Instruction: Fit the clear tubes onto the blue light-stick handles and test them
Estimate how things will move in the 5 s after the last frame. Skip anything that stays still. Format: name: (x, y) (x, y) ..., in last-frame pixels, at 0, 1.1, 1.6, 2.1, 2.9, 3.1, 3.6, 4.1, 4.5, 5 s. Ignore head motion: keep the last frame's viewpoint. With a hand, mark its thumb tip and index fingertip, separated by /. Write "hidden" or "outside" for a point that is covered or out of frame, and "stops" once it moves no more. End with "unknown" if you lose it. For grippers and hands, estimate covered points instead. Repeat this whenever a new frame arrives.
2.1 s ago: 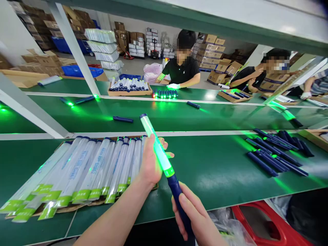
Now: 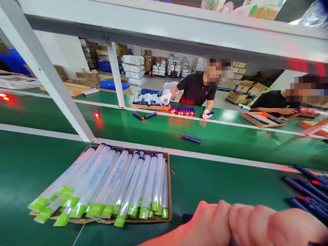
blue light-stick handle: (189, 219) (181, 139) stops
blue light-stick handle: (191, 139) (191, 139) (217, 134) (171, 231) outside outside hidden hidden hidden (201, 137)
clear tube with green band: hidden hidden (147, 157) (148, 165) (134, 172) (134, 174) outside (196, 206) (176, 163) (195, 126)
left hand: (254, 234)/(245, 237) (147, 185)/(152, 172) (147, 154)/(146, 154) (159, 151)/(157, 153) (145, 146)/(152, 157) (146, 148)/(153, 159) outside/(228, 228) (224, 231)/(216, 215) (182, 181)/(180, 165) (157, 172)/(159, 163)
right hand: (292, 225)/(275, 238) (186, 132)/(188, 131) (214, 138)/(217, 137) (170, 233)/(165, 208) (166, 233)/(165, 213) (164, 233)/(166, 215) unknown

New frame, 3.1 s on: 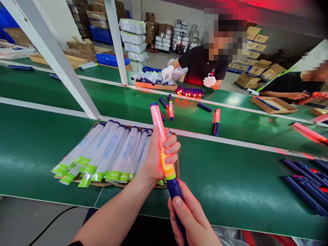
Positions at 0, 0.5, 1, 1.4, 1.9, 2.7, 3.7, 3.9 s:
blue light-stick handle: (178, 207) hidden hidden hidden (209, 118) (236, 131) stops
clear tube with green band: (162, 140) (298, 207) (227, 172) (198, 135) (203, 107) (231, 122) stops
blue light-stick handle: hidden (191, 101) (191, 101) (191, 101) (191, 101) (171, 196) (161, 183) (161, 181)
clear tube with green band: hidden hidden hidden hidden (166, 140) (154, 139) stops
left hand: (160, 123)/(166, 134) (268, 212)/(245, 192) (237, 195)/(225, 183) (194, 155)/(191, 141) (166, 149)/(167, 140) (154, 122)/(156, 130) (157, 125)/(155, 136) (157, 126)/(156, 137)

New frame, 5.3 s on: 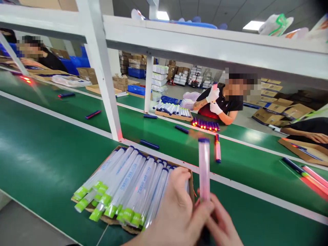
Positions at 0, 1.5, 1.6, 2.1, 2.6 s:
blue light-stick handle: (205, 234) (242, 184) stops
clear tube with green band: (204, 174) (216, 165) stops
blue light-stick handle: (150, 145) hidden hidden outside outside
left hand: (202, 204)/(195, 180) (155, 153)/(163, 160) (156, 153)/(162, 161) (153, 156)/(161, 160) (153, 160)/(162, 166)

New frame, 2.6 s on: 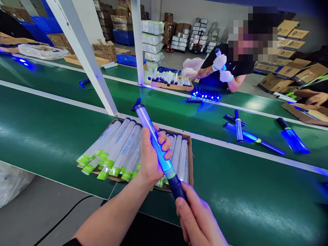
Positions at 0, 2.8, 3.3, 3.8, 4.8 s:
blue light-stick handle: (180, 198) (231, 119) (238, 129) stops
clear tube with green band: (155, 141) (231, 100) (229, 108) stops
blue light-stick handle: hidden (201, 121) (209, 119) (196, 195) (182, 199)
clear tube with green band: hidden hidden (148, 139) (167, 135) (166, 142)
left hand: (146, 124)/(156, 130) (147, 146)/(147, 144) (150, 128)/(153, 128) (169, 125)/(168, 124) (152, 124)/(166, 130)
right hand: (179, 199)/(176, 183) (218, 116)/(222, 116) (205, 119)/(207, 119) (196, 192)/(182, 177) (178, 200)/(177, 182)

